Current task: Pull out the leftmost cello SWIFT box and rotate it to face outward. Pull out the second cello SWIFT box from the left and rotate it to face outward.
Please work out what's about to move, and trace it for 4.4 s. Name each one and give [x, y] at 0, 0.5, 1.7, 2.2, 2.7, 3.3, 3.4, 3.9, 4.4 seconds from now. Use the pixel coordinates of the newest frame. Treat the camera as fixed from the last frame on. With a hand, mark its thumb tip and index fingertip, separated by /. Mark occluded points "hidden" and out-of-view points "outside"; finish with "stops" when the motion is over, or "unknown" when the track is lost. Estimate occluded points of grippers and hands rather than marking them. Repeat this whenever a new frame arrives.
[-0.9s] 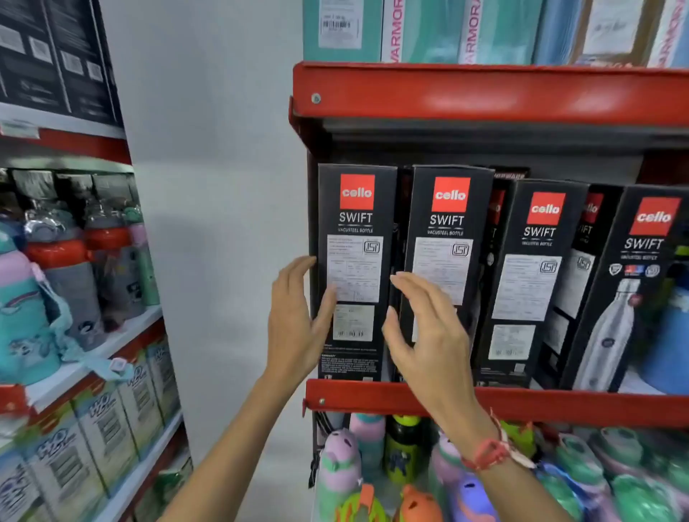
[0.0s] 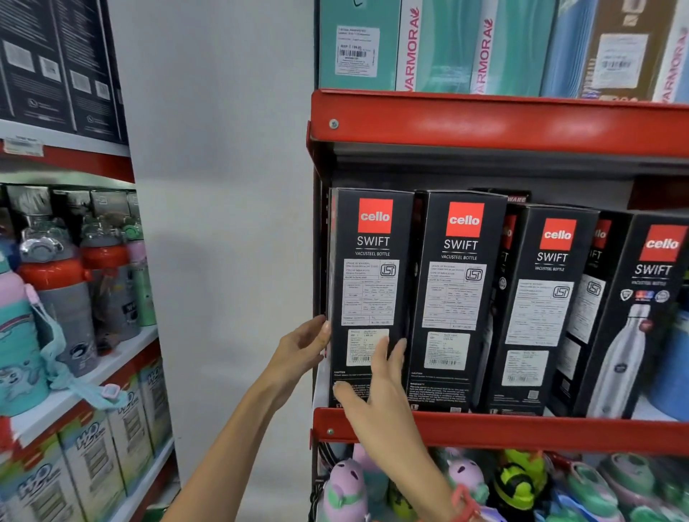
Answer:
black cello SWIFT bottle box: [454, 301] [454, 301] [454, 301] [453, 301] [481, 295] [495, 298] [492, 294] [449, 302] [448, 302]
left hand: [337, 321]/[328, 312] [346, 327]/[328, 318] [343, 342]/[327, 304] [347, 344]/[333, 306] [435, 333]/[406, 289] [485, 343]/[450, 273] [477, 338]/[441, 271] [454, 333]/[415, 286] [444, 325]/[403, 282]
right hand: [338, 377]/[384, 327] [342, 356]/[382, 320] [390, 356]/[401, 306] [405, 340]/[494, 313] [439, 347]/[531, 291] [514, 347]/[511, 281] [507, 339]/[506, 281] [475, 316]/[489, 268] [473, 316]/[488, 280]

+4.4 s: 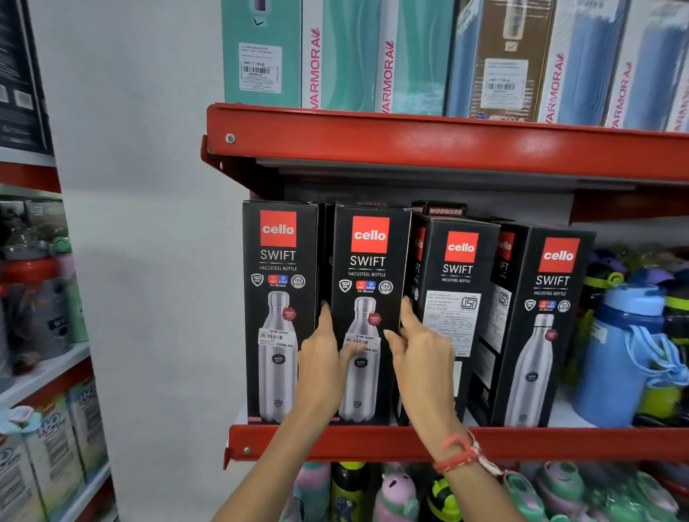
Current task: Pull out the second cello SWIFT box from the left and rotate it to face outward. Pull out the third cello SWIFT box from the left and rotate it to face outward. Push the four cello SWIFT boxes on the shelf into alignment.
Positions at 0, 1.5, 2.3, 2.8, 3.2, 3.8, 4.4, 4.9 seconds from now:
black cello SWIFT bottle box: [452, 321] [489, 296] [445, 320] stops
left hand: [361, 338]/[323, 295] [498, 360]/[455, 282] [459, 344]/[413, 297] [432, 355]/[407, 312] [267, 354]/[241, 317] [244, 385]/[240, 339] [337, 395]/[332, 346] [359, 382]/[329, 345]
right hand: [387, 328]/[402, 292] [521, 348]/[521, 275] [468, 332]/[479, 287] [471, 335]/[494, 293] [314, 377]/[330, 321] [276, 408]/[312, 342] [361, 385]/[392, 337] [366, 386]/[402, 332]

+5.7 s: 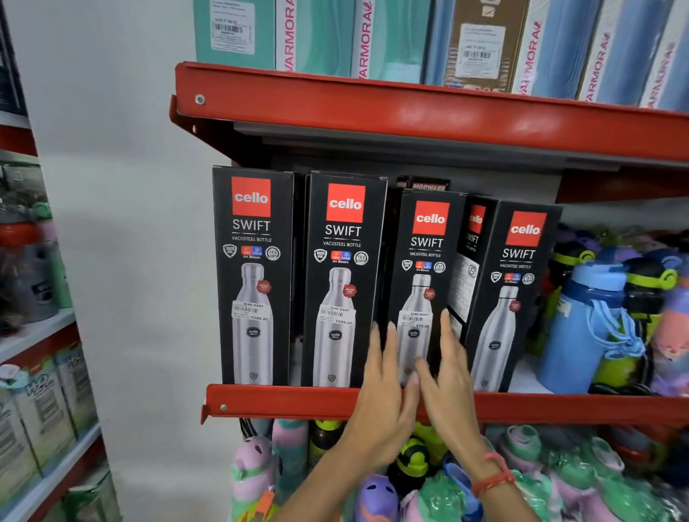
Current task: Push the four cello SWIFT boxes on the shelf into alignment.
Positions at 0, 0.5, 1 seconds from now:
left hand: [417, 367]/[391, 317] [405, 382]/[389, 325] [484, 395]/[465, 337]
right hand: [418, 357]/[444, 308] [429, 371]/[452, 312] [511, 346]/[544, 315]

